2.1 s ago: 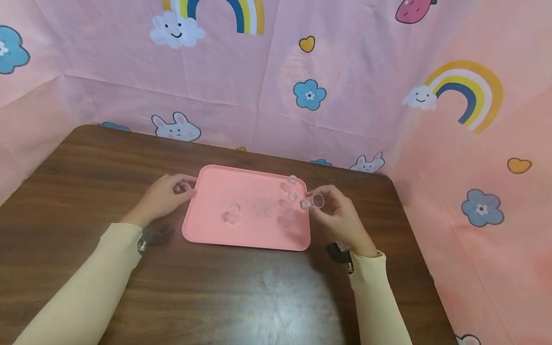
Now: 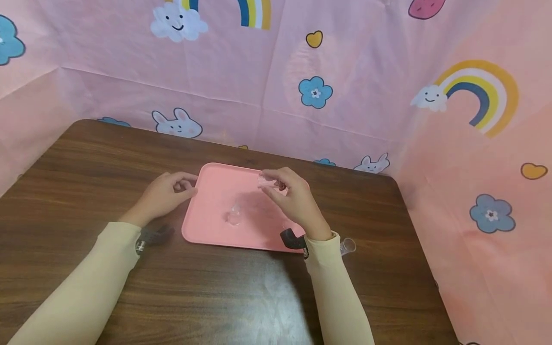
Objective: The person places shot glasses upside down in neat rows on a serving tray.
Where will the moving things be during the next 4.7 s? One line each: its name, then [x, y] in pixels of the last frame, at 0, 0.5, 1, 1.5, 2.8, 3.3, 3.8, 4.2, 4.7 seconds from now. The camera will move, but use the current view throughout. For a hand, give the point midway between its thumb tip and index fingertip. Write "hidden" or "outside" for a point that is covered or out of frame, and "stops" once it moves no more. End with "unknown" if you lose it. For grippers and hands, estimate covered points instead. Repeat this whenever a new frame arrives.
clear shot glass: [269, 185] [255, 185] [261, 181] [254, 185] [238, 192] stops
right hand: [253, 181] [248, 186] [252, 179] [243, 184] [229, 189] [249, 186] [338, 236] [335, 248] [334, 247]

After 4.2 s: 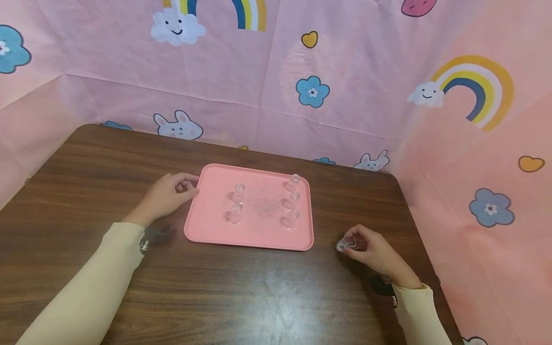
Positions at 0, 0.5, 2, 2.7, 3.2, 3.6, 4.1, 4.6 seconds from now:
clear shot glass: [346, 243] [345, 241] [312, 194] [286, 178] [268, 166] [260, 165] [259, 157] [251, 165]
right hand: [335, 246] [334, 244] [301, 195] [275, 181] [256, 169] [251, 170] [251, 156] [244, 162]

